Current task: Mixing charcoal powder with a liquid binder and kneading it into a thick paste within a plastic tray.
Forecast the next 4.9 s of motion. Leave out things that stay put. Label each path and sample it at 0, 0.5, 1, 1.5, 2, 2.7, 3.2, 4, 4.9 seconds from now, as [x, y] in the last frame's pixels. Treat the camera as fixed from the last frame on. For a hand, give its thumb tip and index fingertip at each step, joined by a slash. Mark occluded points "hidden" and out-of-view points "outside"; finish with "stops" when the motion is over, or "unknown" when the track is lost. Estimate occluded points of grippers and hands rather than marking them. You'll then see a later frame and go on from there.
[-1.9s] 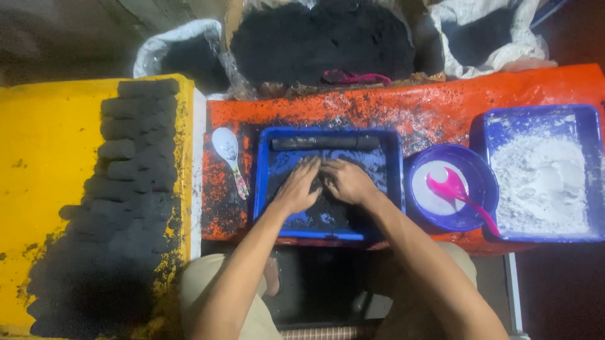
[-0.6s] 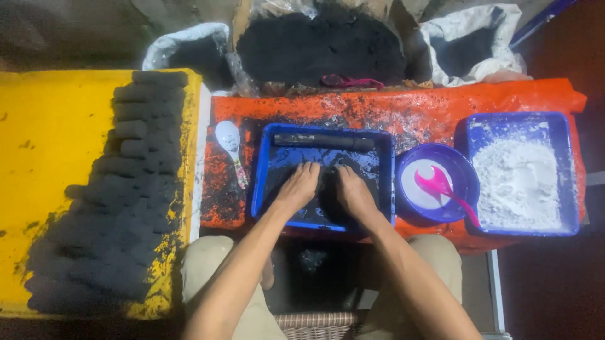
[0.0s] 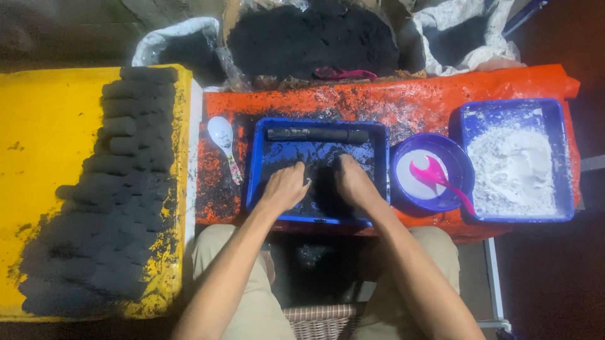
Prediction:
black charcoal paste: [321, 183] [321, 181] [325, 177] [320, 177] [313, 172] [316, 171] [312, 172] [306, 169] [308, 175]
left hand: [305, 179]/[300, 178] [302, 176]/[304, 174] [304, 194]/[292, 159] [309, 193]/[297, 155] [303, 197]/[288, 156] [279, 197]/[272, 162] [281, 207]/[274, 169] [301, 188]/[295, 157] [306, 191]/[305, 156]
right hand: [336, 173]/[338, 163] [344, 170]/[339, 164] [337, 205]/[367, 169] [316, 203]/[335, 149] [325, 199]/[334, 153] [351, 203]/[348, 165] [336, 202]/[347, 169] [310, 197]/[309, 151] [311, 194]/[304, 162]

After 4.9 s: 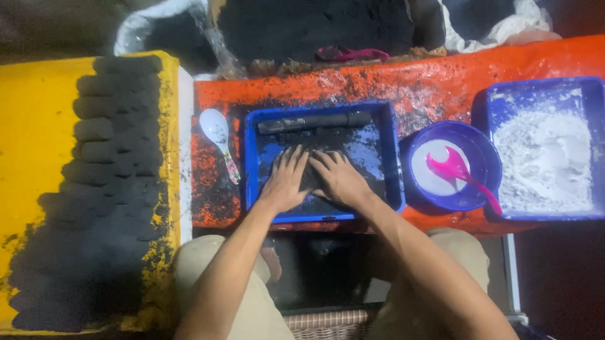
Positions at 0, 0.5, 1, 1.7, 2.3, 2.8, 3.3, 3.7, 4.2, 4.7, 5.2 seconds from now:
black charcoal paste: [312, 174] [320, 172] [324, 169] [320, 165] [322, 162] [324, 163] [322, 164] [322, 164] [320, 164] stops
left hand: [310, 191]/[308, 152] [306, 163]/[305, 166] [303, 161]/[311, 153] [296, 157]/[298, 155] [298, 153]/[305, 150] [299, 147]/[298, 159] [300, 148]/[304, 154] [299, 144]/[294, 159] [296, 156]/[300, 139] [297, 155]/[301, 136] [292, 170]/[292, 149]
right hand: [316, 195]/[307, 159] [333, 166]/[335, 159] [339, 153]/[339, 148] [341, 154]/[337, 147] [341, 151]/[341, 138] [344, 138]/[353, 148] [341, 146]/[335, 137] [342, 147]/[341, 142] [344, 148]/[343, 145] [313, 176]/[304, 165] [333, 156]/[335, 153]

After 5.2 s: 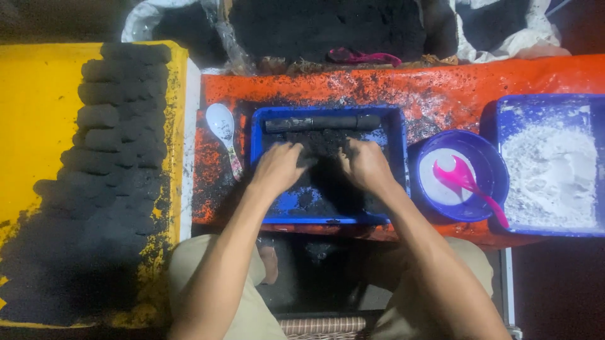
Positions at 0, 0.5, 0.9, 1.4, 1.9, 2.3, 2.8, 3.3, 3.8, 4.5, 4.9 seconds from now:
black charcoal paste: [323, 166] [335, 173] [338, 171] [338, 170] [327, 169] [323, 164] [325, 165] [327, 166] [324, 168] [326, 165] [329, 164]
left hand: [300, 170]/[301, 149] [329, 201]/[334, 165] [325, 172]/[330, 164] [316, 172]/[323, 150] [305, 154]/[307, 133] [298, 150]/[305, 142] [305, 163]/[306, 153] [307, 143]/[303, 162] [296, 153]/[312, 140] [299, 153]/[318, 139] [305, 149]/[302, 159]
right hand: [342, 158]/[343, 156] [354, 151]/[357, 149] [349, 154]/[348, 146] [357, 147]/[359, 150] [343, 149]/[351, 152] [346, 148]/[349, 141] [341, 152]/[344, 137] [350, 142]/[354, 152] [345, 162]/[341, 142] [347, 150]/[345, 137] [355, 148]/[359, 152]

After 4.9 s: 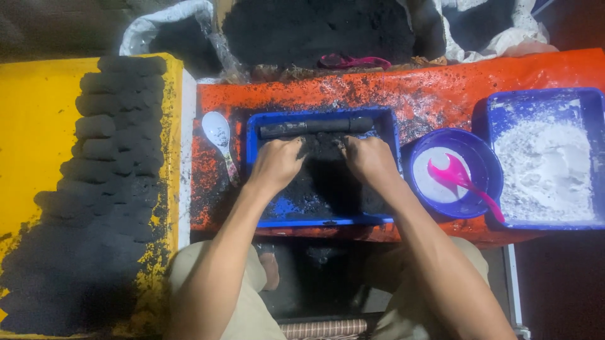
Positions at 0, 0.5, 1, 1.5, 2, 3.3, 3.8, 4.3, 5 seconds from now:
black charcoal paste: [323, 166] [325, 177] [318, 174] [319, 181] [325, 190] [311, 185] [326, 178] [333, 166] [323, 162]
left hand: [298, 152]/[296, 162] [306, 182]/[300, 155] [308, 203]/[304, 152] [308, 189]/[314, 169] [303, 199]/[301, 170] [314, 208]/[304, 170] [295, 184]/[300, 163] [321, 182]/[326, 153] [290, 157]/[288, 141]
right hand: [349, 149]/[353, 154] [349, 180]/[359, 158] [324, 201]/[324, 147] [337, 195]/[323, 169] [348, 214]/[351, 173] [326, 188]/[314, 172] [350, 163]/[351, 155] [348, 144]/[349, 139] [347, 150]/[343, 133]

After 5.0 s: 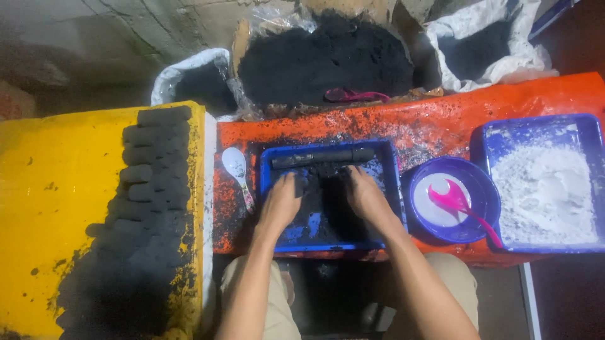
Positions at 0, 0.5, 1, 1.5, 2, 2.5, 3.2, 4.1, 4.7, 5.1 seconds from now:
left hand: [295, 194]/[294, 179] [300, 183]/[307, 177] [309, 196]/[310, 183] [296, 201]/[302, 180] [303, 192]/[303, 202] [298, 198]/[308, 189] [300, 193]/[310, 188] [295, 200]/[302, 182] [300, 192]/[307, 183] [294, 186]/[302, 178]
right hand: [346, 185]/[342, 169] [350, 173]/[352, 181] [351, 177]/[352, 194] [347, 185]/[346, 174] [350, 180]/[352, 183] [346, 185]/[350, 183] [343, 188]/[350, 190] [342, 187]/[346, 188] [328, 215]/[331, 182] [338, 205]/[332, 197]

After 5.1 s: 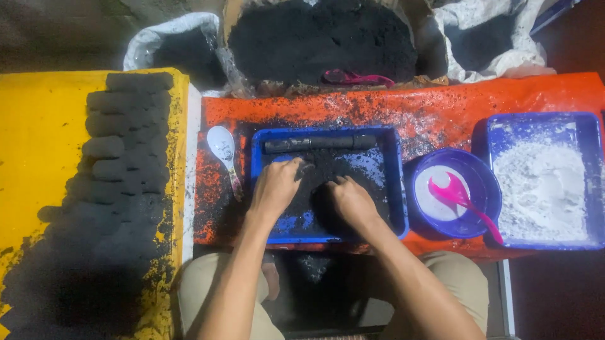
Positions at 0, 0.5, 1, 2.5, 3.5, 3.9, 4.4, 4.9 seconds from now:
black charcoal paste: [320, 187] [323, 189] [322, 189] [321, 186] [324, 202] [330, 207] stops
left hand: [295, 172]/[303, 164] [306, 181]/[313, 169] [302, 177]/[306, 174] [321, 176]/[306, 153] [307, 187]/[312, 178] [308, 196]/[307, 203] [304, 192]/[302, 189] [292, 202]/[305, 187]
right hand: [336, 196]/[330, 187] [331, 199]/[329, 193] [335, 203]/[331, 196] [328, 176]/[333, 154] [338, 189]/[334, 182] [353, 191]/[354, 187] [358, 183]/[358, 180] [354, 211]/[369, 179]

